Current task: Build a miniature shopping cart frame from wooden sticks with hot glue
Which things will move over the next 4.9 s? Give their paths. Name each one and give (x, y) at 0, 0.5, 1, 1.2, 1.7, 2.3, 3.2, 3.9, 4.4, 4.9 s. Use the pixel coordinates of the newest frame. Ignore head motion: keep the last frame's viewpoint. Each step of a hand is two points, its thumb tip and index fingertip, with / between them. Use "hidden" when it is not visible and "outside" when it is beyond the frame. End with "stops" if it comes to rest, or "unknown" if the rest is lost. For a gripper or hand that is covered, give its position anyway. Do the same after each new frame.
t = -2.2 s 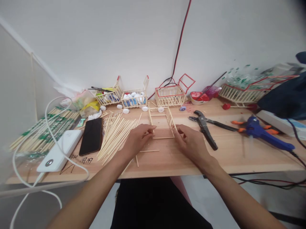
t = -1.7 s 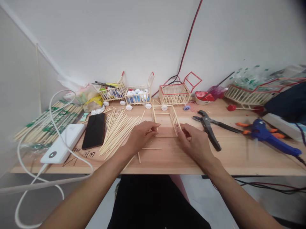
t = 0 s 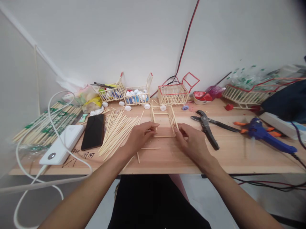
right hand: (176, 130)/(179, 136) (176, 130)/(178, 134) (162, 137)/(159, 137) (161, 137)/(160, 138) (162, 135)/(162, 138) (163, 134)/(162, 137) (160, 134)/(161, 136) stops

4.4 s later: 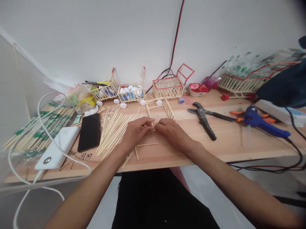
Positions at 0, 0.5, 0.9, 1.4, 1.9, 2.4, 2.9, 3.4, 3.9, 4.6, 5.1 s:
blue hot glue gun: (258, 120) (258, 120) (258, 120) (258, 120) (258, 120) (258, 120) (258, 120) (268, 117) (265, 117) (230, 127) (218, 125)
short wooden crossbar stick: hidden hidden hidden hidden hidden (162, 129) (163, 128) (163, 128) (163, 128) (174, 127) (174, 132)
left hand: (152, 127)/(154, 121) (152, 127)/(154, 121) (152, 127)/(154, 120) (152, 127)/(155, 121) (151, 127)/(154, 121) (152, 127)/(154, 120) (148, 124)/(150, 118) (145, 125)/(150, 120) (153, 129)/(158, 126) (168, 131)/(169, 132) (169, 130)/(171, 132)
right hand: (158, 130)/(158, 132) (158, 130)/(158, 133) (158, 129)/(158, 133) (158, 130)/(158, 133) (156, 130)/(156, 132) (193, 113)/(187, 113) (244, 119)/(242, 116) (269, 125)/(277, 123) (258, 121)/(264, 116) (219, 137)/(208, 139) (209, 133)/(201, 137)

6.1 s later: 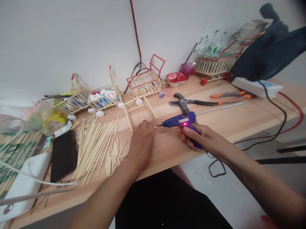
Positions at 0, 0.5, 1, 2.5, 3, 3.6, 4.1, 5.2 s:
blue hot glue gun: (184, 122) (182, 122) (181, 122) (181, 124) (180, 124) (180, 124) (181, 124) (198, 118)
right hand: (183, 128)/(184, 139) (182, 129)/(182, 137) (181, 130)/(184, 140) (180, 131)/(188, 141) (179, 132)/(191, 143) (180, 133)/(190, 143) (180, 132)/(191, 143) (208, 124)/(200, 110)

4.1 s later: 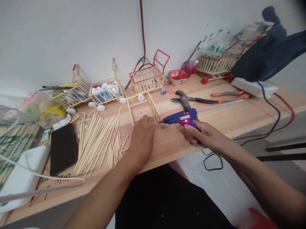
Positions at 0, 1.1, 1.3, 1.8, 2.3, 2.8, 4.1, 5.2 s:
blue hot glue gun: (185, 118) (201, 113) (225, 97) (227, 96) (232, 97) stops
right hand: (184, 127)/(193, 137) (210, 119)/(203, 106) (228, 103)/(228, 93) (236, 100)/(232, 92) (168, 117)/(168, 113) (160, 120)/(160, 122) (160, 121)/(161, 125) (159, 122)/(161, 126)

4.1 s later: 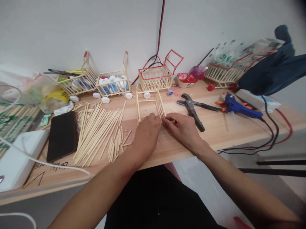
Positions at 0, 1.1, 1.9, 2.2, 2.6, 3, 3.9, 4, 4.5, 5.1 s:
left hand: (153, 124)/(157, 127) (157, 124)/(159, 128) (136, 131)/(138, 129) (135, 130)/(137, 128) (135, 130)/(138, 127) (134, 127)/(136, 124) (137, 127)/(138, 126) stops
right hand: (166, 120)/(165, 124) (165, 121)/(165, 125) (164, 121)/(164, 124) (165, 121)/(163, 123) (164, 127)/(158, 125) (148, 129)/(144, 131) (147, 125)/(144, 127) (147, 125)/(144, 127) (168, 111)/(166, 107) (159, 116)/(159, 116)

